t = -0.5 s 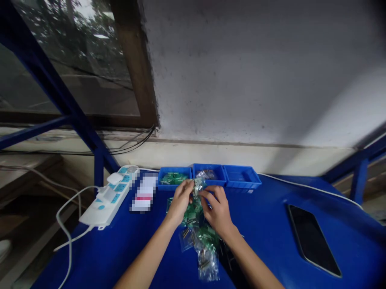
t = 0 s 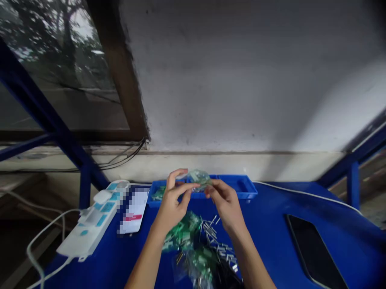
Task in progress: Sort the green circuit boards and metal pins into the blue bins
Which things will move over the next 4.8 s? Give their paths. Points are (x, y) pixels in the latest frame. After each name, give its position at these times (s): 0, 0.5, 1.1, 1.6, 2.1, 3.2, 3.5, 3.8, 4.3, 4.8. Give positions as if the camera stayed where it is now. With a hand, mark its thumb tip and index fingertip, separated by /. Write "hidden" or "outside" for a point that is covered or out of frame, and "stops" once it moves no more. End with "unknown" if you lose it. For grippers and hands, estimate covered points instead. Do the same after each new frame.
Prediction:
small bag of green circuit boards: (198, 179) (197, 182) (192, 185) (170, 192) (170, 192) hidden hidden hidden hidden hidden
small bag of green circuit boards: hidden hidden hidden (190, 224) hidden (174, 174) (172, 192) (172, 192) hidden hidden
small bag of green circuit boards: hidden hidden hidden hidden hidden (194, 223) (194, 223) (194, 228) (190, 189) (204, 187)
left hand: (192, 190)/(201, 188) (192, 186)/(196, 183) (185, 183)/(188, 185) (182, 207)/(186, 199) unknown
right hand: (208, 187)/(204, 191) (208, 189)/(200, 188) (202, 198)/(192, 184) (212, 187)/(210, 178) (210, 188)/(210, 186) (207, 192)/(201, 186) (211, 187)/(210, 180) (210, 187)/(208, 183) (207, 185)/(204, 191) (210, 190)/(207, 189)

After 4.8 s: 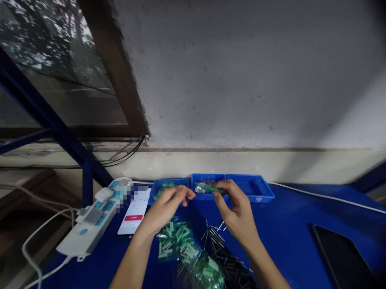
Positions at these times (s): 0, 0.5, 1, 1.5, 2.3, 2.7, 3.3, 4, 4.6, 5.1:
small bag of green circuit boards: (208, 189) (208, 192) (185, 182) (170, 191) hidden hidden hidden hidden hidden hidden
small bag of green circuit boards: (189, 254) (189, 254) (189, 254) (189, 254) (210, 215) (207, 193) (177, 175) (176, 193) hidden hidden
small bag of green circuit boards: (167, 250) (167, 250) (167, 250) (167, 250) (167, 250) (167, 250) (167, 250) (165, 248) (203, 181) (202, 193)
left hand: (188, 188)/(195, 197) (200, 199)/(205, 194) (179, 183)/(181, 188) (185, 222)/(195, 216) (200, 213)/(203, 215) (196, 200)/(202, 202) (174, 181)/(173, 178) (174, 199)/(176, 190) (176, 179)/(186, 198) (197, 202)/(204, 196)
right hand: (216, 192)/(212, 190) (216, 183)/(208, 196) (204, 202)/(198, 197) (214, 192)/(229, 207) (213, 189)/(213, 201) (213, 190)/(210, 180) (209, 197)/(203, 186) (172, 265)/(169, 254) (211, 193)/(208, 196) (209, 188)/(201, 197)

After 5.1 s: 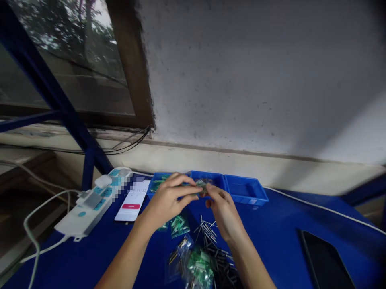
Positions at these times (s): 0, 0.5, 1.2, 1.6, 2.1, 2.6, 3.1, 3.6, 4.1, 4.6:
small bag of green circuit boards: (201, 188) (187, 189) (169, 185) hidden hidden hidden hidden hidden hidden hidden
clear bag of metal pins: hidden hidden hidden (196, 287) outside outside (223, 251) (205, 190) hidden hidden
clear bag of metal pins: hidden hidden hidden hidden hidden hidden hidden (183, 267) (183, 279) (188, 274)
left hand: (196, 195)/(203, 190) (185, 180)/(186, 191) (149, 223)/(153, 229) (174, 274)/(175, 252) outside outside (177, 278)/(186, 269) (170, 274)/(178, 263) (172, 268)/(181, 266) (176, 288)/outside
right hand: (209, 183)/(200, 192) (200, 202)/(188, 191) (225, 227)/(220, 213) outside outside outside (236, 272)/(231, 264) (205, 243)/(205, 222) outside (191, 286)/(185, 287)

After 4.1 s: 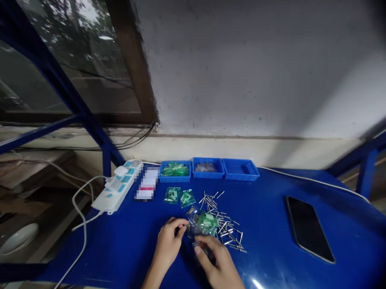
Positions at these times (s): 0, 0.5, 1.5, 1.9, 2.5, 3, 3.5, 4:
clear bag of metal pins: (192, 232) (195, 224) (224, 188) (203, 167) hidden hidden hidden hidden
clear bag of metal pins: hidden hidden hidden (190, 217) (197, 224) (198, 229) (252, 162) (206, 167)
left hand: (184, 225)/(190, 224) (187, 231)/(191, 236) (189, 214)/(192, 211) (186, 213)/(187, 212) (188, 232)/(192, 232) (190, 234)/(199, 230) (196, 228)/(195, 214) (183, 222)/(187, 224)
right hand: (196, 248)/(193, 239) (197, 228)/(193, 232) (232, 201)/(232, 196) (214, 186)/(213, 180) (200, 225)/(197, 225) (202, 225)/(198, 231) (249, 176)/(256, 161) (201, 228)/(192, 234)

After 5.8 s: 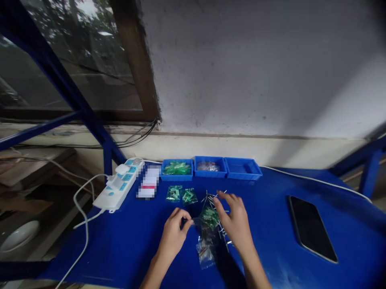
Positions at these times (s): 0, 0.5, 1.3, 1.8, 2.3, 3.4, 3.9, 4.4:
clear bag of metal pins: (198, 224) (203, 226) (260, 186) (208, 165) hidden hidden hidden hidden
clear bag of metal pins: hidden hidden hidden (196, 231) (207, 230) (252, 158) (207, 165) hidden
clear bag of metal pins: hidden hidden hidden hidden hidden hidden (192, 224) (204, 229)
left hand: (189, 218)/(190, 221) (198, 234)/(200, 230) (204, 246)/(203, 229) (189, 234)/(193, 240) (203, 241)/(209, 241) (194, 227)/(194, 215) (183, 221)/(187, 216) (193, 230)/(199, 233)
right hand: (214, 197)/(214, 191) (207, 224)/(204, 223) (261, 194)/(263, 192) (220, 209)/(216, 208) (213, 225)/(211, 222) (253, 172)/(254, 165) (224, 217)/(220, 219) (209, 225)/(207, 228)

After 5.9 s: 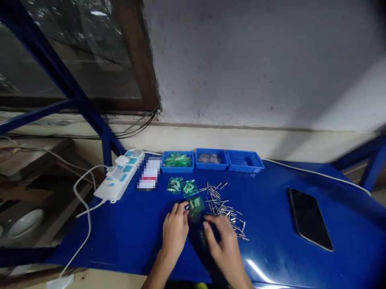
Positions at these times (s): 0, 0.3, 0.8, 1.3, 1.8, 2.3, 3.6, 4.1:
clear bag of metal pins: (205, 233) (205, 236) (202, 266) (205, 241) (222, 206) (209, 159) hidden hidden
clear bag of metal pins: hidden (191, 219) (191, 219) (191, 219) (189, 218) (188, 218) (214, 201) (210, 159)
left hand: (183, 210)/(188, 204) (184, 209)/(184, 203) (186, 218)/(183, 206) (198, 242)/(200, 245) (198, 226)/(199, 221) (183, 214)/(184, 210) (189, 225)/(194, 216) (180, 215)/(179, 219)
right hand: (208, 222)/(205, 217) (207, 247)/(202, 232) (209, 288)/(199, 265) (214, 255)/(202, 243) (226, 210)/(223, 207) (215, 190)/(219, 181) (225, 204)/(223, 205) (208, 198)/(208, 190)

